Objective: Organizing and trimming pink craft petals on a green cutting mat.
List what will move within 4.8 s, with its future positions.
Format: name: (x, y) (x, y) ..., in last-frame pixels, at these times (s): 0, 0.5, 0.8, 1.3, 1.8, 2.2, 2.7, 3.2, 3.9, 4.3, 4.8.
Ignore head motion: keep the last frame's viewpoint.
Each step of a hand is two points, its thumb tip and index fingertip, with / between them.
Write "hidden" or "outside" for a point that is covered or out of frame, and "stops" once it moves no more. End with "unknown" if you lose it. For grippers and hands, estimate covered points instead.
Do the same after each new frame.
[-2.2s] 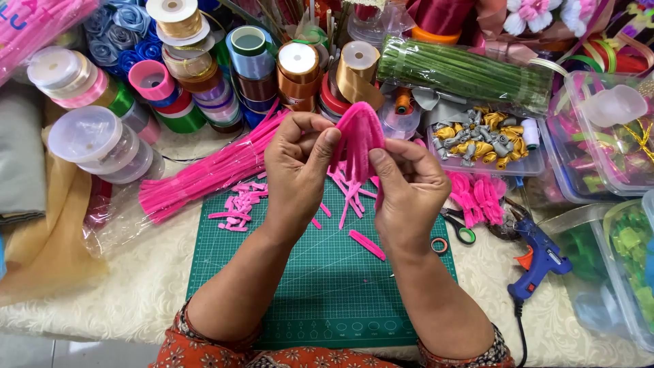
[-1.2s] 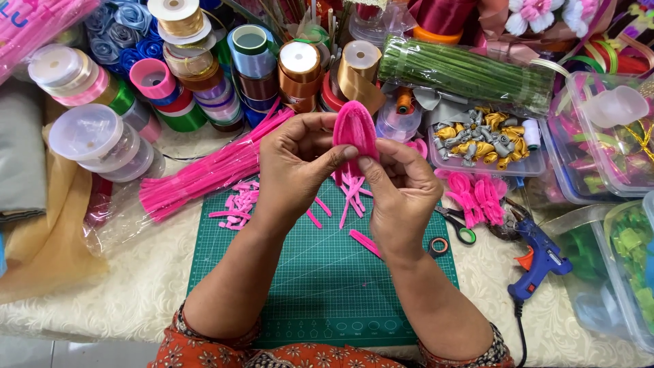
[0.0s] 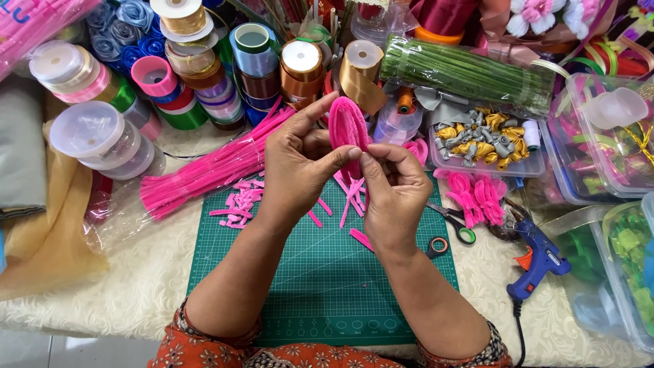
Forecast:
pink looped pipe cleaner petal: (347, 130) (347, 130) (347, 127) (341, 122) (343, 124) (339, 122) (337, 122) (328, 134) (327, 171) (317, 215) (318, 235)
left hand: (362, 151)/(335, 90) (357, 148)/(331, 88) (359, 146)/(330, 88) (355, 138)/(320, 87) (356, 138)/(319, 92) (354, 136)/(318, 93) (351, 133)/(321, 98) (344, 130)/(339, 117) (340, 147)/(353, 155) (343, 204)/(349, 209) (341, 228)/(349, 230)
right hand: (361, 153)/(369, 146) (357, 155)/(369, 147) (353, 155)/(367, 145) (353, 157)/(360, 148) (354, 156)/(363, 153) (339, 161)/(360, 152) (345, 153)/(355, 151) (350, 151)/(355, 154) (352, 165)/(348, 167) (348, 198)/(342, 200) (347, 218)/(342, 220)

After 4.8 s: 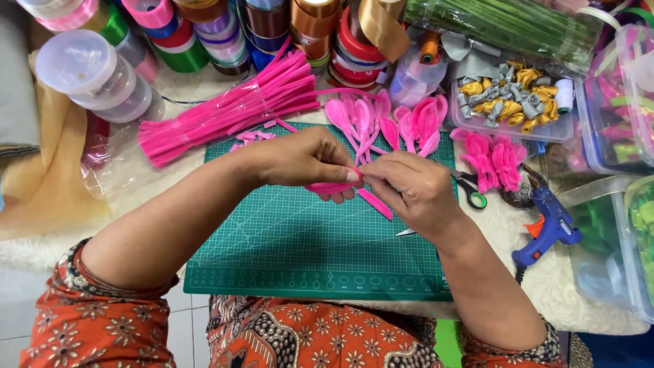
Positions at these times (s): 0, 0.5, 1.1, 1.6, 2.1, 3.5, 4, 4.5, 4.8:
pink looped pipe cleaner petal: (329, 187) (334, 187) (363, 204) (367, 150) (367, 152) (366, 188) (354, 171) (341, 160) (370, 182)
left hand: (354, 181)/(362, 185) (356, 178)/(361, 187) (360, 203)/(358, 210) (366, 153)/(377, 155) (363, 153)/(371, 160) (362, 182)/(350, 194) (350, 197)/(347, 136) (357, 178)/(364, 189) (359, 199)/(364, 209)
right hand: (362, 170)/(357, 173) (376, 167)/(375, 169) (361, 187)/(375, 188) (373, 148)/(369, 159) (370, 154)/(370, 157) (370, 186)/(368, 187) (387, 187)/(383, 187) (360, 196)/(361, 196) (361, 184)/(364, 185)

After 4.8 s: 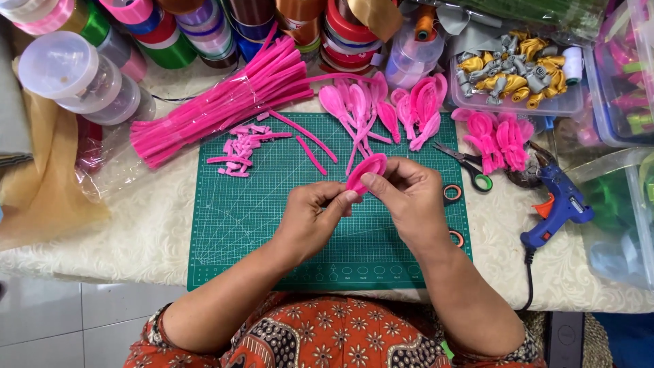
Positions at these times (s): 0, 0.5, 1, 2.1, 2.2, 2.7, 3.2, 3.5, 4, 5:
pink looped pipe cleaner petal: (366, 172) (361, 188) (363, 186) (256, 155) (256, 158) (253, 170) (257, 173) (258, 170) (257, 170) (249, 168)
black scissors with orange handle rings: (451, 213) (451, 213) (451, 213) (433, 223) (408, 230) (309, 198) (302, 188) (302, 183) stops
left hand: (355, 190)/(361, 200) (349, 203)/(352, 218) (351, 200)/(354, 209) (284, 150)/(290, 144) (285, 152)/(291, 147) (282, 162)/(279, 154) (286, 164)/(284, 158) (285, 160)/(284, 162) (283, 158)/(281, 165) (275, 155)/(276, 159)
right hand: (357, 174)/(359, 175) (362, 172)/(365, 175) (369, 172)/(372, 171) (450, 244)/(454, 229) (413, 256)/(418, 239) (306, 215)/(319, 228) (298, 198)/(310, 219) (295, 189)/(310, 211) (293, 186)/(309, 209) (289, 187)/(304, 210)

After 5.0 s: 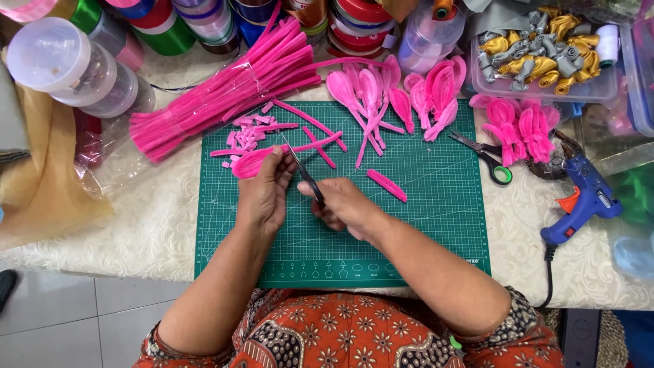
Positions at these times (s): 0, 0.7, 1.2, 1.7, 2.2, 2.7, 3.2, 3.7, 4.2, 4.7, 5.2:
pink looped pipe cleaner petal: (253, 163) (320, 151) (397, 141) (392, 136) (350, 143) (343, 135) (340, 142) (340, 136) (339, 132) (339, 131) (443, 84)
black scissors with orange handle rings: (306, 176) (408, 223) stops
left hand: (281, 148)/(281, 152) (348, 180)/(347, 169) (383, 171)/(384, 176) (378, 162)/(381, 168) (365, 140)/(366, 140) (373, 147)/(366, 144) (372, 148)/(362, 147) (375, 148)/(362, 140) (367, 149)/(349, 121) (366, 148)/(346, 117) (342, 116)/(319, 77)
right hand: (296, 182)/(311, 206) (427, 206)/(424, 193) (387, 136)/(392, 145) (384, 134)/(387, 140) (366, 155)/(360, 160) (371, 150)/(370, 147) (372, 146)/(370, 150) (370, 151)/(367, 152) (368, 154)/(371, 146) (370, 146)/(370, 148) (452, 113)/(452, 120)

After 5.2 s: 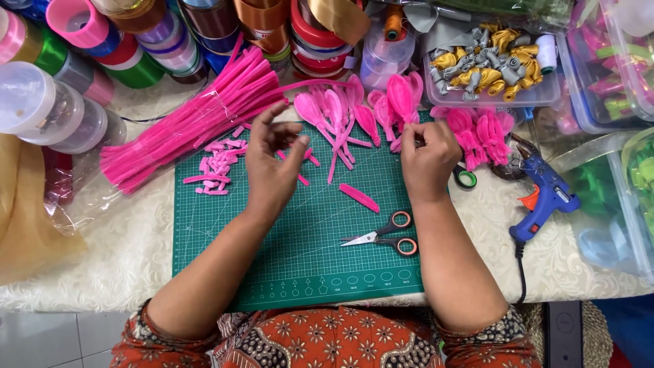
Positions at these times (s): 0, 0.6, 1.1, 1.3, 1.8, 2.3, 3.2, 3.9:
long pink pipe cleaner: (288, 87) (298, 82) (320, 91) (321, 124) (322, 99) (349, 96) stops
left hand: (305, 136)/(280, 102) (279, 79)/(280, 88) (309, 92)/(308, 98) (306, 118)/(306, 127) (362, 122)/(364, 112) (382, 125)/(381, 119) (371, 136)/(375, 135) (371, 139)/(373, 138)
right hand: (412, 125)/(414, 132) (403, 133)/(414, 136) (379, 145)/(390, 119) (388, 139)/(394, 121) (398, 119)/(408, 118) (376, 135)/(377, 136) (389, 135)/(384, 136) (389, 133)/(386, 136)

